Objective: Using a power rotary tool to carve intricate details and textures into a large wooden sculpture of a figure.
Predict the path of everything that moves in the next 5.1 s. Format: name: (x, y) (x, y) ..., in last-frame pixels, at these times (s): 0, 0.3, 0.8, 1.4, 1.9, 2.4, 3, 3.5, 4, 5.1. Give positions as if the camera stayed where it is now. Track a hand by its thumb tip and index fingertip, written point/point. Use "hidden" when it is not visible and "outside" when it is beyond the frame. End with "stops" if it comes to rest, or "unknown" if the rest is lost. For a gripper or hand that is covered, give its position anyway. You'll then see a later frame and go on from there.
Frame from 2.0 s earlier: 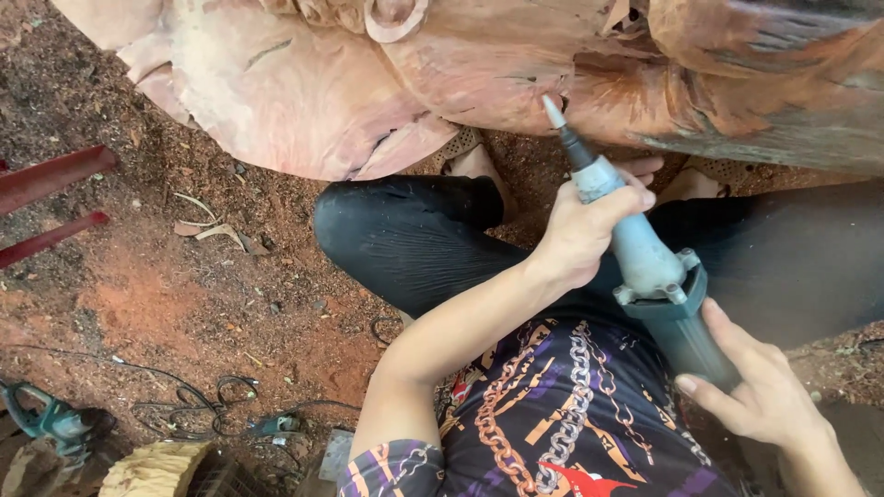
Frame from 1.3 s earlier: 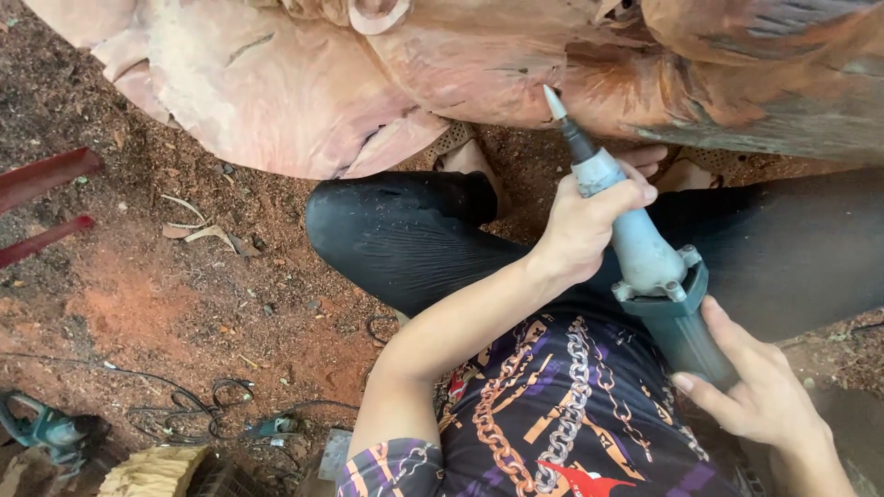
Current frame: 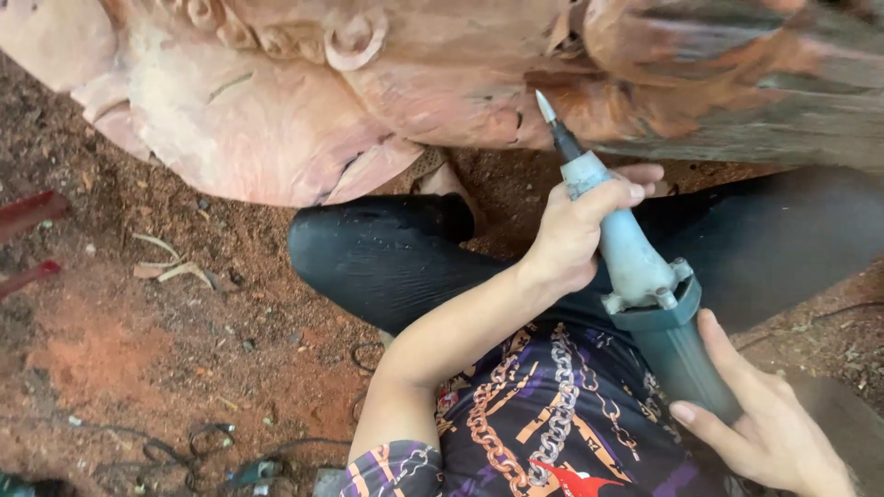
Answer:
teal and gray rotary grinder: (642, 280) (670, 295) (612, 281) (585, 237) (594, 271) (590, 258) (604, 165) (574, 160) (557, 149) (552, 160)
left hand: (630, 197)/(647, 179) (669, 227)/(680, 197) (599, 211)/(604, 195) (556, 152)/(556, 149) (596, 206)/(596, 181) (562, 191)/(573, 166) (611, 22)/(614, 19) (583, 8)/(591, 10) (554, 2)/(570, 5) (529, 14)/(544, 22)
right hand: (687, 415)/(708, 323) (713, 406)/(714, 293) (644, 342)/(624, 196) (597, 278)/(575, 185) (622, 309)/(607, 189) (652, 366)/(630, 251) (641, 333)/(688, 214) (607, 335)/(652, 234) (598, 329)/(642, 234) (603, 347)/(642, 242)

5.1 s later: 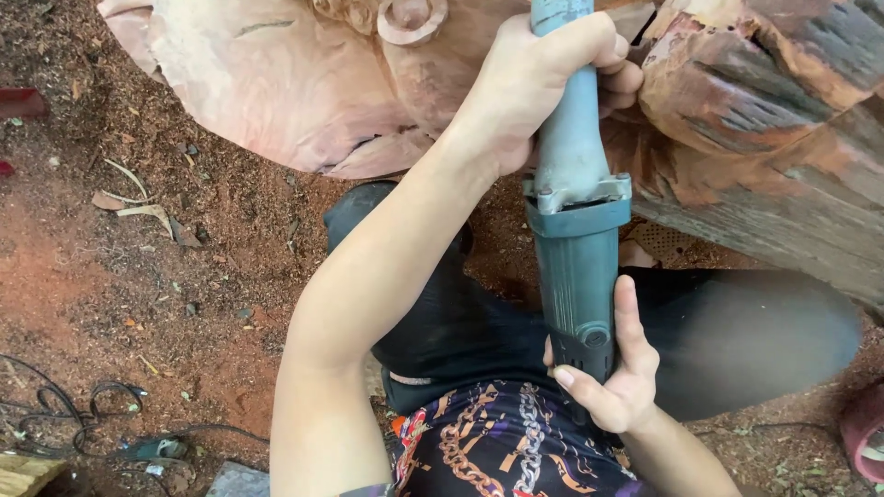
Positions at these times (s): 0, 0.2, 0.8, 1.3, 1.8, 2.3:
teal and gray rotary grinder: (575, 184) (576, 184) (579, 190) (584, 198) (771, 260) (844, 216)
left hand: (609, 45)/(612, 60) (607, 51)/(613, 61) (602, 59)/(602, 71) (602, 73)/(612, 82) (770, 136)/(841, 81) (841, 3)/outside
right hand: (564, 377)/(625, 283) (570, 378)/(628, 284) (581, 383)/(631, 289) (593, 383)/(642, 294) (804, 481)/outside outside

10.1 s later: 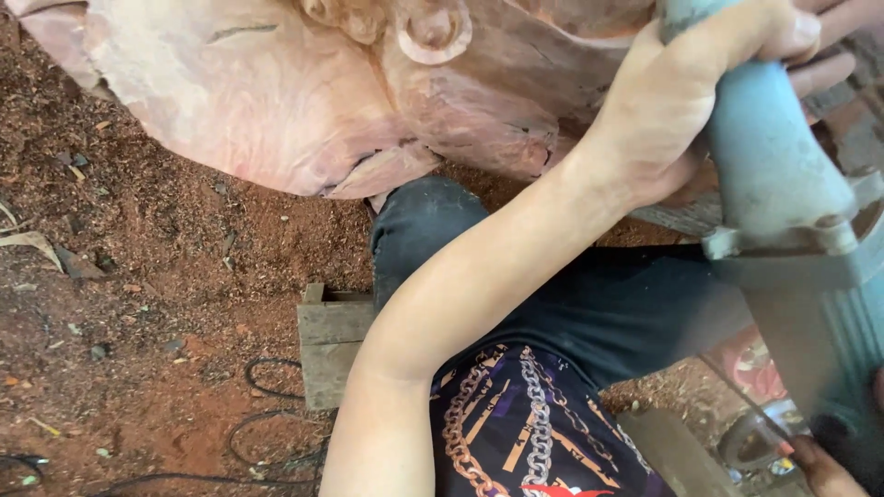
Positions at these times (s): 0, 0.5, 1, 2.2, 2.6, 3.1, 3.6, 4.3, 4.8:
teal and gray rotary grinder: (787, 214) (811, 189) (823, 183) (703, 168) (698, 171) (691, 170) (708, 176) (721, 225) hidden
left hand: (791, 32)/(823, 3) (806, 18)/outside (832, 14)/outside (761, 3)/(767, 8) (752, 6)/(763, 10) (726, 8)/(729, 5) (757, 11)/(767, 9) (761, 27)/outside unknown

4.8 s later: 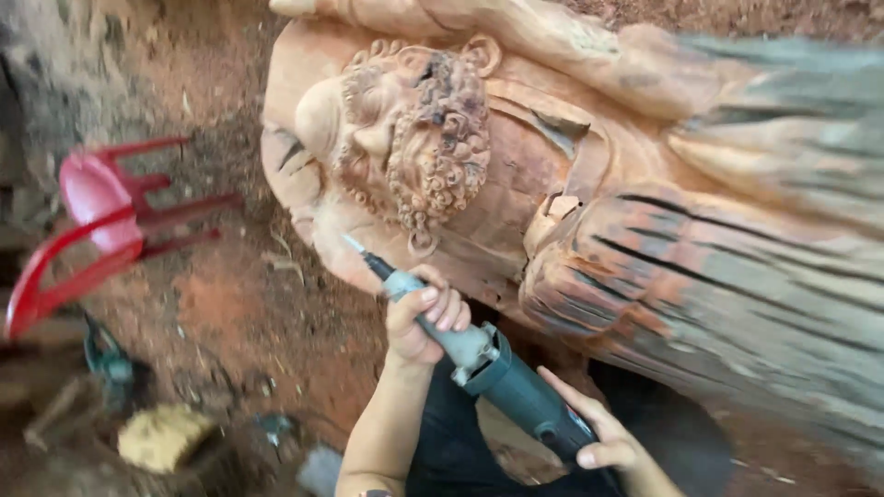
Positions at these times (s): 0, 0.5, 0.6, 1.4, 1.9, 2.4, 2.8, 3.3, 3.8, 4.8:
teal and gray rotary grinder: (475, 353) (588, 296) (597, 287) (633, 261) (673, 282) (584, 313) (540, 323) (507, 280) (515, 269) (583, 248)
left hand: (431, 294)/(434, 287) (532, 201)/(528, 194) (538, 190)/(542, 187) (569, 177)/(569, 175) (611, 195)/(614, 171) (541, 231)/(545, 215) (509, 232)/(514, 236) (497, 192)/(509, 190) (511, 176)/(522, 183) (543, 153)/(561, 154)
right hand: (587, 462)/(540, 377) (718, 489)/(703, 362) (720, 477)/(712, 369) (774, 430)/(736, 312) (877, 480)/(795, 324) outside/(675, 346) outside/(613, 354) (530, 438)/(564, 312) (527, 415)/(565, 304) (666, 402)/(654, 286)

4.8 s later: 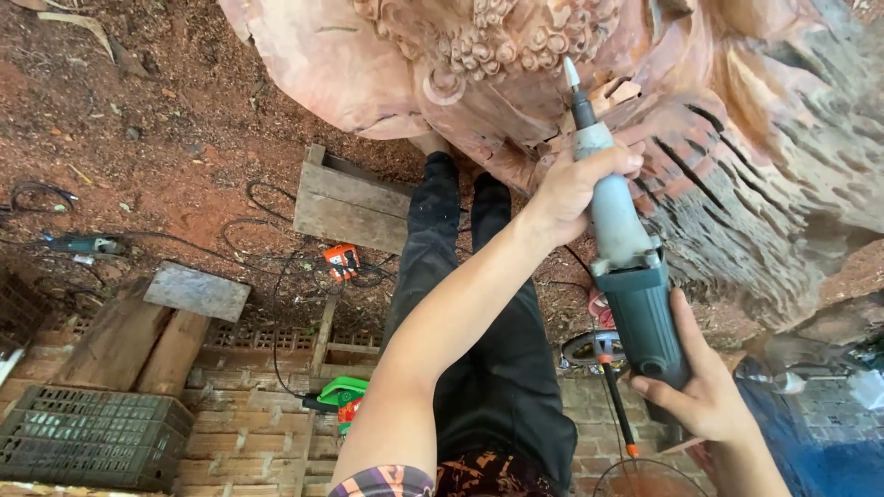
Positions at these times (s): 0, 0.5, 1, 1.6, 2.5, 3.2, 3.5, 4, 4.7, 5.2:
teal and gray rotary grinder: (626, 255) (616, 279) (658, 284) (675, 332) (620, 238) (628, 233) (626, 233) (632, 258) (714, 206) (710, 186)
left hand: (627, 159)/(641, 143) (626, 197)/(625, 174) (688, 195)/(676, 200) (757, 270)/(737, 259) (682, 201)/(667, 196) (692, 195)/(688, 193) (693, 193)/(681, 188) (717, 212)/(707, 203) (760, 126)/(748, 132) (735, 106)/(735, 112)
right hand: (644, 390)/(673, 296) (629, 409)/(654, 310) (656, 431)/(689, 314) (629, 445)/(679, 353) (548, 308)/(560, 283) (562, 304)/(574, 278) (569, 303)/(578, 275) (569, 328)/(578, 279) (682, 327)/(711, 254) (696, 316)/(720, 234)

